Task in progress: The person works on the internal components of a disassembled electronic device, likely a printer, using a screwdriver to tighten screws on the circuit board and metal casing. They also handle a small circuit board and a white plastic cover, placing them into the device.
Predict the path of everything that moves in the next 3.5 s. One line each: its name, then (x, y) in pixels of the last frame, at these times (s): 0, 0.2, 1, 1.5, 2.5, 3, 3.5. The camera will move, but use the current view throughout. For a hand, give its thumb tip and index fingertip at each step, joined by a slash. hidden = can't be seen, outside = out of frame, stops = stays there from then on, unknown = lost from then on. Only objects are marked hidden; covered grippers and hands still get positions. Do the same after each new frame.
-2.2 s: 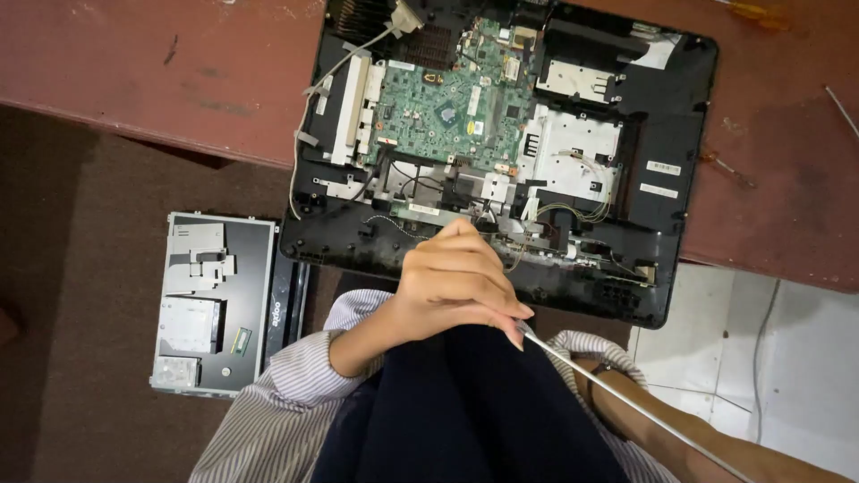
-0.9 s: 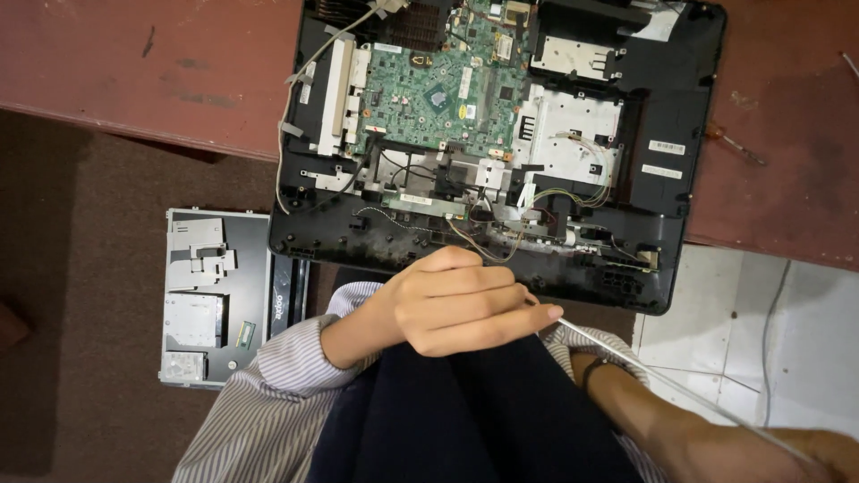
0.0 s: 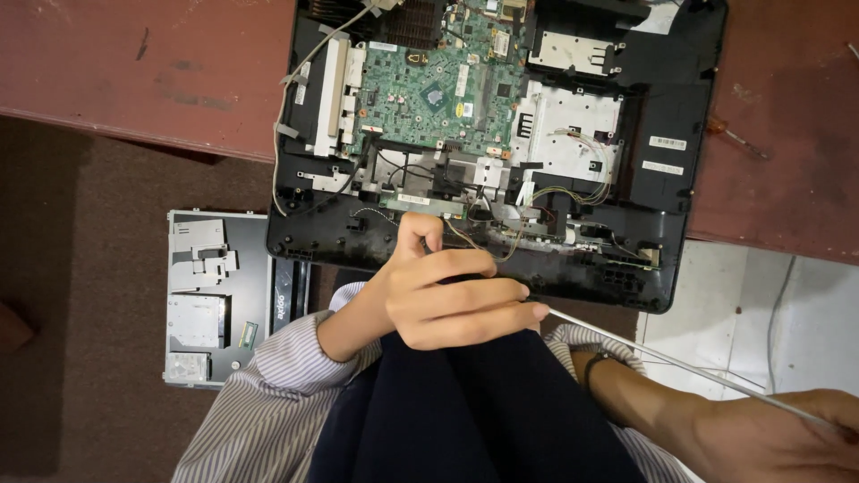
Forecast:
left hand: (530, 309)/(537, 313) (500, 291)/(491, 267) (439, 60)/(495, 52) (445, 64)/(495, 49) (445, 62)/(497, 45) (448, 64)/(498, 47) (452, 61)/(498, 47)

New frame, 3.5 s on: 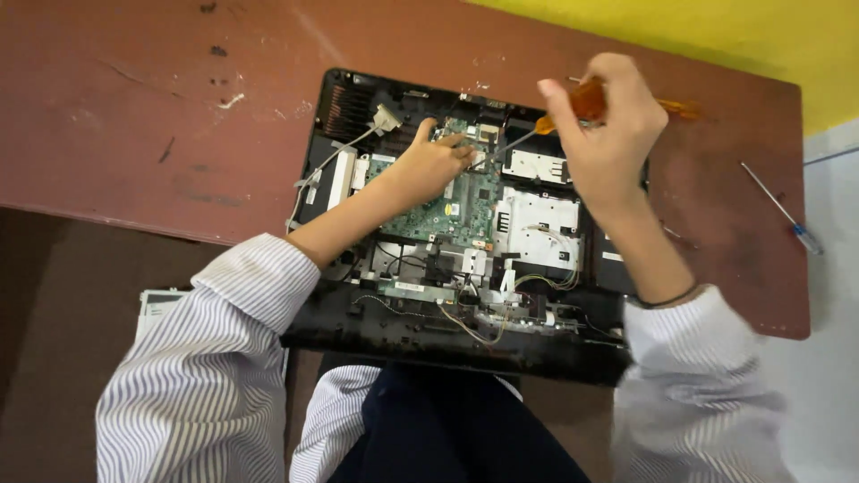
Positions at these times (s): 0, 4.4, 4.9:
left hand: (438, 163)/(476, 154) (508, 127)/(518, 128) (508, 122)/(522, 126)

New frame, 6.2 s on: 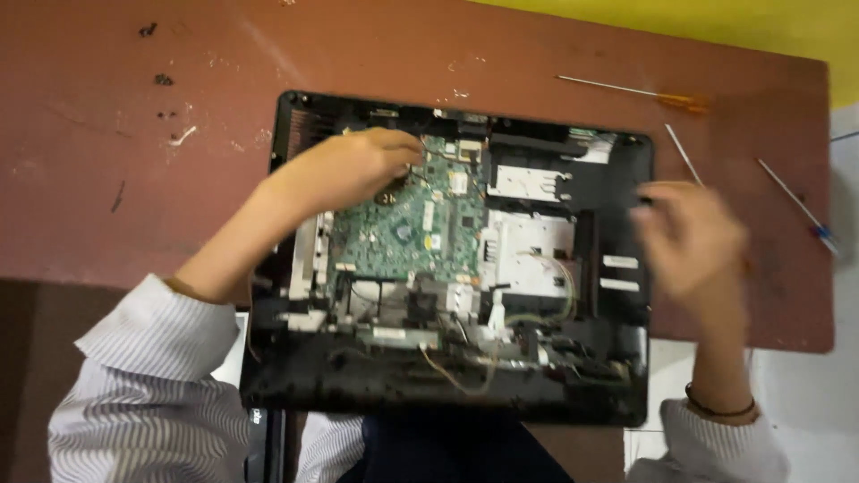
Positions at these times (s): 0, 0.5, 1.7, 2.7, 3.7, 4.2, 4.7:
left hand: (404, 168)/(425, 161) (408, 193)/(456, 171) (433, 165)/(413, 192) (428, 178)/(438, 187) (433, 180)/(441, 184) (427, 181)/(440, 185) (426, 183)/(436, 195)
right hand: (645, 212)/(645, 195) (513, 220)/(498, 197) (509, 218)/(487, 198) (493, 184)/(477, 193) (506, 194)/(483, 200) (496, 192)/(475, 197) (483, 214)/(469, 198)

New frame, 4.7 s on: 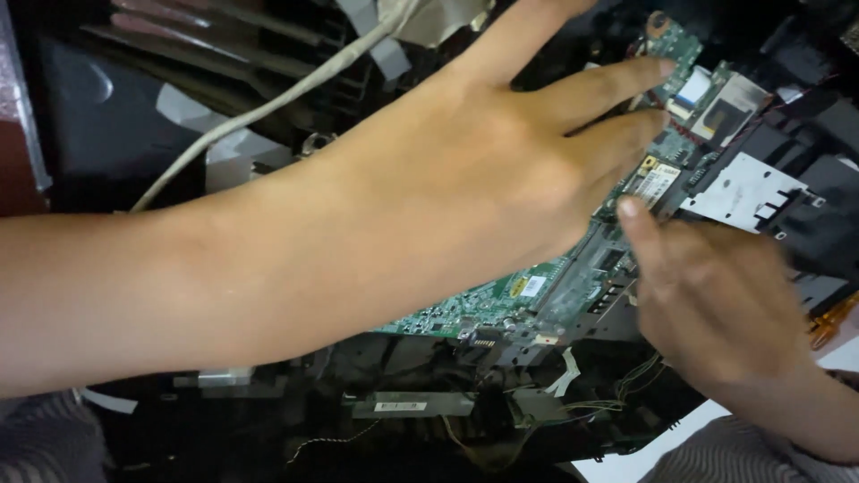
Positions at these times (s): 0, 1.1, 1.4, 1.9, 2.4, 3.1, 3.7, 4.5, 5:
left hand: (560, 157)/(569, 195) (535, 152)/(625, 143) (523, 156)/(629, 142) (527, 160)/(625, 138) (542, 115)/(543, 142) (581, 63)/(551, 152) (645, 120)/(596, 174) (655, 99)/(593, 150) (666, 101)/(604, 138)
right hand: (643, 272)/(629, 215) (611, 186)/(674, 183) (629, 195)/(685, 188) (614, 191)/(658, 177) (600, 164)/(636, 174) (659, 232)/(648, 201) (679, 220)/(645, 187) (674, 190)/(656, 144) (663, 192)/(653, 145)

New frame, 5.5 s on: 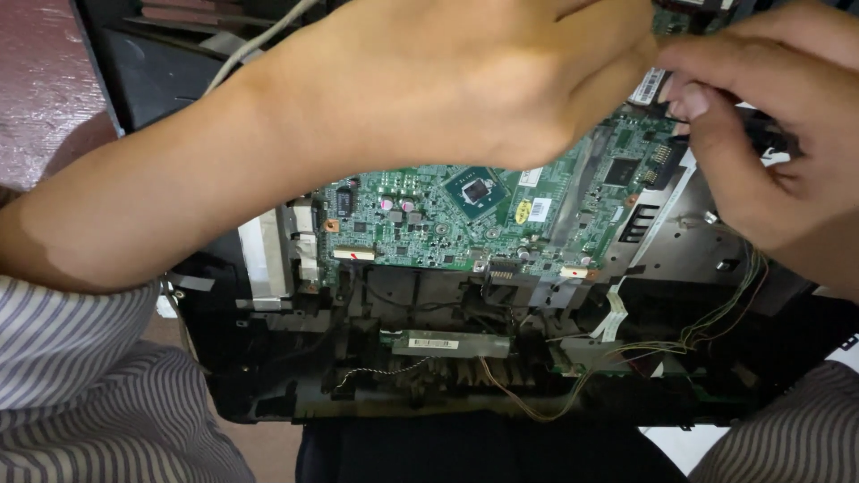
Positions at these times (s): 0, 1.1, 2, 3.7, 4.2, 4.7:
silver coin cell battery: hidden hidden hidden (222, 297) outside (326, 182)
left hand: outside/(562, 29) (583, 15)/(593, 62) (500, 90)/(489, 153) (213, 295)/(215, 297) outside (360, 184)/(381, 181)
right hand: (699, 86)/(659, 49) (641, 121)/(676, 90) outside unknown

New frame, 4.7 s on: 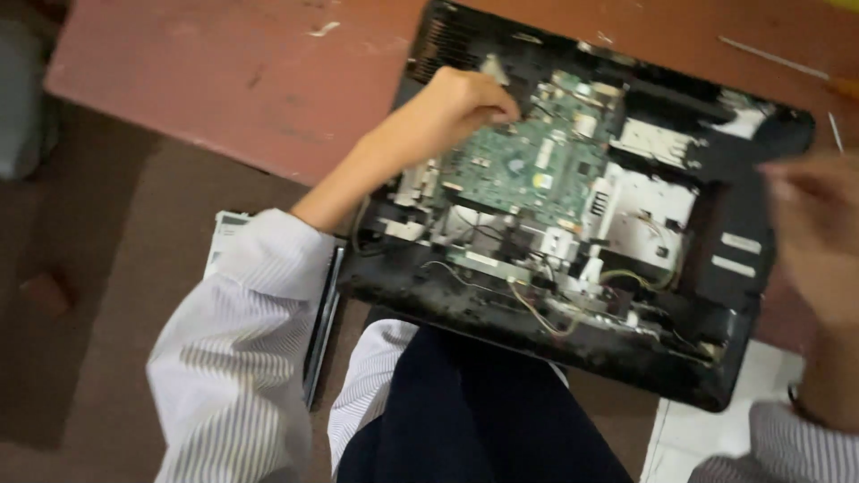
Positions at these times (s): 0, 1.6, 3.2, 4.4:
green RAM module: hidden hidden (263, 329) (550, 137)
left hand: (506, 116)/(514, 116) (500, 113)/(515, 99) (295, 330)/(266, 327) (530, 141)/(543, 121)
right hand: (781, 176)/(772, 173) (734, 188)/(722, 174) (540, 151)/(528, 138) outside

